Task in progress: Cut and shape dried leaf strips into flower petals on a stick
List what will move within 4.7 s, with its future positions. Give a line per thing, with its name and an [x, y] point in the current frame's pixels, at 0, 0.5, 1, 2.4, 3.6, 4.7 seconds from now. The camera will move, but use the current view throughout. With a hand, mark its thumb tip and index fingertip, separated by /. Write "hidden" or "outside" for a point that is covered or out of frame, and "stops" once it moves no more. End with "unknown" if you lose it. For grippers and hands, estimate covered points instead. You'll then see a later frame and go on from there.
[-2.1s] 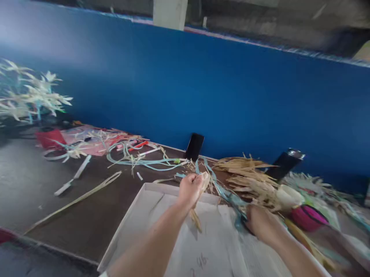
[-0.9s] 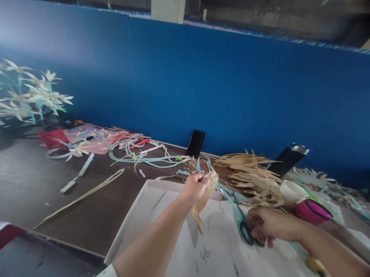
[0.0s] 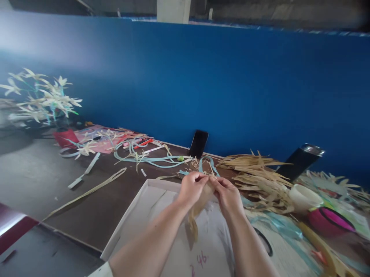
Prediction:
tan dried leaf strip: [198, 205] [197, 208] [199, 203] [207, 197] [207, 197] [207, 170]
left hand: [208, 177]/[209, 179] [208, 177]/[207, 182] [213, 181]/[204, 191] [219, 187]/[210, 192] [217, 186]/[205, 193] [189, 161]/[190, 164]
right hand: [213, 178]/[211, 179] [212, 178]/[210, 179] [218, 177]/[215, 179] [225, 174]/[217, 169] [217, 178]/[217, 175] [229, 175]/[228, 174]

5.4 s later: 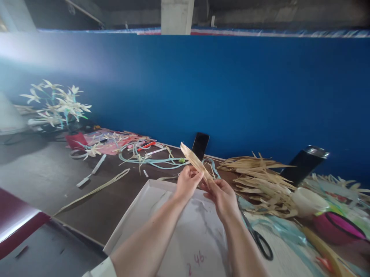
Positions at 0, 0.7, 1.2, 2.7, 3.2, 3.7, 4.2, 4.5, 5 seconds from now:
tan dried leaf strip: [198, 165] [201, 164] [224, 182] [218, 181] [214, 174] [207, 169] [210, 177] [208, 174] [210, 173]
left hand: [203, 172]/[198, 170] [196, 171]/[196, 179] [214, 186]/[209, 197] [211, 183]/[205, 196] [207, 179]/[204, 189] [205, 179]/[207, 178] [206, 178]/[206, 186] [207, 178]/[207, 183] [205, 176]/[205, 181]
right hand: [209, 179]/[211, 183] [205, 181]/[206, 180] [217, 178]/[215, 175] [230, 174]/[220, 174] [229, 176]/[222, 185] [211, 180]/[210, 177] [215, 179]/[212, 179] [211, 181]/[210, 181] [214, 180]/[213, 184]

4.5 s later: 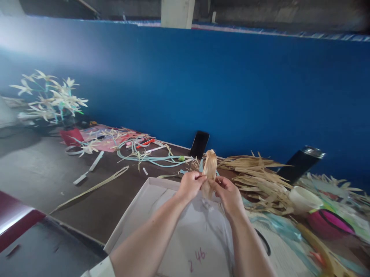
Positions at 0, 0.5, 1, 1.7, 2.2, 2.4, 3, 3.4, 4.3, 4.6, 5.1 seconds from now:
tan dried leaf strip: [209, 172] [211, 171] [214, 173] [208, 171] [203, 167] [203, 166] [199, 162] [197, 164] [200, 165] [204, 163] [199, 165]
left hand: [208, 176]/[208, 180] [206, 174]/[206, 179] [208, 180]/[208, 177] [203, 175]/[203, 177] [199, 171]/[200, 172] [198, 170]/[198, 173] [195, 169]/[196, 170] [196, 168]/[197, 172] [196, 165]/[199, 171] [208, 172]/[206, 170] [205, 169]/[204, 173]
right hand: [212, 179]/[211, 179] [215, 178]/[214, 182] [214, 179]/[214, 180] [210, 181]/[208, 180] [206, 185]/[204, 183] [208, 185]/[205, 178] [203, 186]/[199, 174] [209, 180]/[207, 176] [214, 177]/[214, 178] [217, 176]/[216, 178] [214, 177]/[213, 179]

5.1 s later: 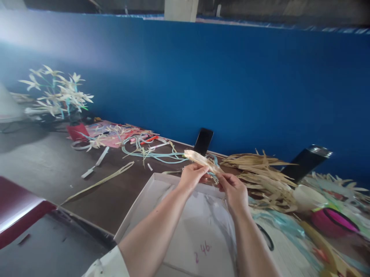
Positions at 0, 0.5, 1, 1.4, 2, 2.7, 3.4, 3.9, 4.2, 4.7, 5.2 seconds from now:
tan dried leaf strip: [204, 162] [205, 164] [205, 165] [204, 165] [204, 165] [205, 164] [208, 168] [206, 165] [208, 167] [226, 174] [231, 172]
left hand: [210, 166]/[209, 169] [207, 166]/[206, 169] [205, 164]/[206, 168] [204, 165]/[204, 168] [208, 169]/[206, 172] [204, 165]/[206, 172] [212, 171]/[210, 173] [205, 164]/[205, 169] [206, 166]/[204, 172] [218, 176]/[215, 177] [216, 180]/[215, 180]
right hand: [219, 174]/[218, 175] [222, 174]/[221, 176] [218, 174]/[221, 177] [217, 175]/[223, 171] [216, 176]/[217, 174] [214, 178]/[214, 178] [216, 176]/[216, 175] [215, 178]/[214, 179] [209, 180]/[206, 176] [221, 174]/[220, 173] [222, 174]/[222, 173]

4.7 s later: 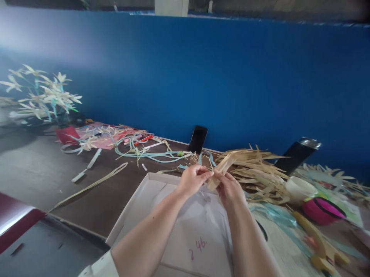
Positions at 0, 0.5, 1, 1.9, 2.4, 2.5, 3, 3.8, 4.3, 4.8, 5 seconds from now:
tan dried leaf strip: [220, 170] [225, 168] [222, 168] [222, 167] [223, 169] [225, 168] [226, 169] [228, 172] [229, 169] [224, 166] [231, 168]
left hand: [212, 172]/[210, 174] [210, 177]/[210, 177] [208, 174]/[207, 177] [207, 173]/[207, 176] [209, 174]/[208, 179] [211, 175]/[209, 180] [213, 178]/[211, 181] [217, 181]/[212, 185] [216, 179]/[212, 183] stops

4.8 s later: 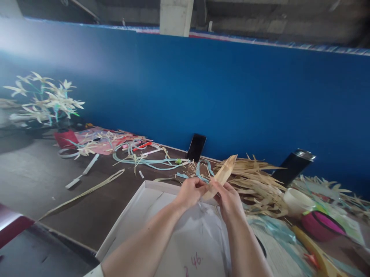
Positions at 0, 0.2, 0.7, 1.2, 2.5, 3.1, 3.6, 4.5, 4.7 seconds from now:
tan dried leaf strip: [221, 176] [227, 178] [231, 178] [223, 176] [224, 172] [224, 172] [219, 177] [225, 180] [223, 179]
left hand: [211, 185]/[207, 191] [212, 188]/[208, 192] [210, 188]/[209, 193] [209, 184]/[206, 187] [210, 188]/[213, 184] [210, 191]/[210, 190] [209, 191]/[209, 190] [203, 182]/[205, 181] [209, 184]/[209, 189]
right hand: [214, 179]/[212, 179] [216, 180]/[217, 181] [219, 179]/[222, 180] [214, 179]/[212, 179] [213, 181]/[212, 179] [212, 183]/[212, 177] [212, 182]/[212, 177] [221, 178]/[220, 176] [217, 178]/[217, 176]

